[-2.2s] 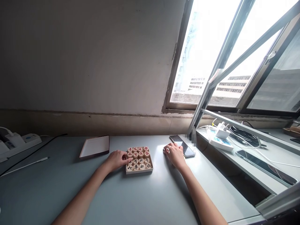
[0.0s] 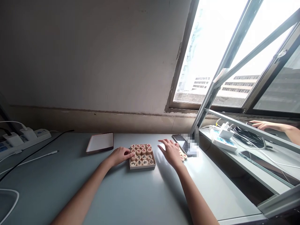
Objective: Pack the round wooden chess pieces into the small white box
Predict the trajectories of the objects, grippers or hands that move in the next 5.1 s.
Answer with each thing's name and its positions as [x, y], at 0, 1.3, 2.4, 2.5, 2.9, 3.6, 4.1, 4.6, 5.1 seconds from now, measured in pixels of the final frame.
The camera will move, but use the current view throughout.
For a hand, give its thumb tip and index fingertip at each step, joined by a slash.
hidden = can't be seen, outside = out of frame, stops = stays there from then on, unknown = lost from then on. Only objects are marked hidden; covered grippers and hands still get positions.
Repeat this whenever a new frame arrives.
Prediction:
round wooden chess piece: hidden [145, 150] [133, 155] stops
round wooden chess piece: hidden hidden [157, 152] [150, 152] [150, 152] [144, 156] stops
round wooden chess piece: hidden hidden hidden hidden hidden [159, 158] [149, 156] stops
left hand: [135, 154]/[128, 160] [133, 164]/[126, 170] [128, 161]/[127, 168] stops
right hand: [159, 146]/[159, 143] [141, 160]/[142, 152] [157, 153]/[157, 153] [149, 154]/[150, 152] [152, 153]/[152, 150] [158, 156]/[158, 154] [150, 158]/[148, 154] [150, 157]/[149, 153] [149, 159]/[148, 161]

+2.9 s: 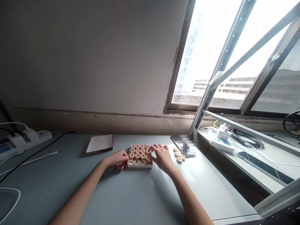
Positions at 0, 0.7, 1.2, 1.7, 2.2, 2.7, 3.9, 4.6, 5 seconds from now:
round wooden chess piece: [148, 153] [142, 155] stops
round wooden chess piece: hidden [157, 158] [147, 156] [148, 156] [148, 155] [148, 156] hidden [149, 155] [149, 155]
left hand: [127, 161]/[126, 167] [127, 161]/[126, 167] [127, 161]/[126, 167] [126, 161]/[126, 168] [128, 161]/[126, 168] [127, 161]/[126, 168] [129, 160]/[127, 167] [133, 159]/[128, 168] [134, 159]/[128, 168]
right hand: [150, 153]/[150, 151] [156, 157]/[156, 154] [148, 158]/[146, 154] [148, 157]/[147, 153] [147, 159]/[146, 161] [150, 153]/[150, 157] [132, 162]/[131, 159] [133, 162]/[129, 164] [132, 162]/[130, 166]

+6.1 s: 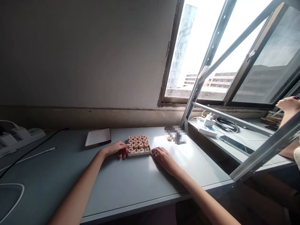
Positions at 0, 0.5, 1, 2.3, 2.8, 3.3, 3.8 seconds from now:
round wooden chess piece: [154, 153] [145, 146] [137, 149] stops
round wooden chess piece: hidden hidden [168, 138] [168, 138] [165, 144] [162, 149] [147, 146]
left hand: [131, 144]/[127, 155] [132, 148]/[127, 156] [131, 146]/[128, 155] [131, 147]/[127, 156] [132, 147]/[127, 155] [130, 146]/[126, 152] [128, 148]/[123, 150]
right hand: [155, 154]/[152, 152] [145, 149]/[142, 145] [145, 150]/[142, 148] [149, 146]/[143, 147] [172, 147]/[163, 141] [160, 151]/[158, 149] [147, 148]/[146, 144]

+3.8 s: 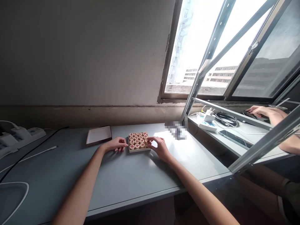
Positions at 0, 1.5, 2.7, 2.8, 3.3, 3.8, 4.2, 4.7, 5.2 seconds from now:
printed box lid with white inside: [99, 136] [143, 139] [137, 142] [137, 142] [141, 142] [112, 141] [87, 140] [94, 133] [94, 133]
left hand: [129, 145]/[124, 147] [132, 131]/[131, 124] [127, 136]/[127, 132] [127, 137]/[127, 133] [132, 137]/[129, 131] unknown
right hand: [147, 144]/[146, 141] [150, 128]/[147, 124] [141, 138]/[143, 129] [141, 138]/[143, 130] [143, 139]/[146, 129] [147, 138]/[151, 125] [148, 137]/[147, 128] [148, 135]/[145, 134] [147, 135]/[147, 133]

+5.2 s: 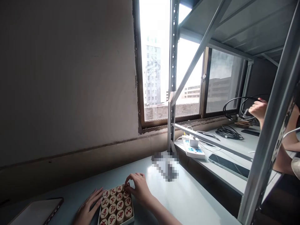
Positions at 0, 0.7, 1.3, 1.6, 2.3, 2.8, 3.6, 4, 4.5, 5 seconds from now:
round wooden chess piece: [127, 186] [135, 178] [140, 172] [140, 172] [140, 172] [140, 172] [140, 172] [140, 172] hidden hidden
round wooden chess piece: [127, 194] [127, 194] [127, 192] [141, 185] [141, 185] [140, 184] hidden hidden hidden hidden
round wooden chess piece: [128, 201] [128, 201] [128, 201] [128, 201] [127, 204] [143, 193] hidden hidden hidden hidden
round wooden chess piece: [128, 211] [128, 211] [128, 211] [128, 211] [128, 211] [128, 211] [129, 202] [140, 182] hidden hidden
right hand: [127, 188]/[126, 185] [138, 179]/[135, 173] [125, 193]/[127, 190] [141, 184]/[141, 180] [123, 205]/[126, 200] [139, 191]/[142, 186] [131, 208]/[132, 199] [140, 184]/[139, 177] [148, 180]/[140, 173] [151, 176]/[144, 170]

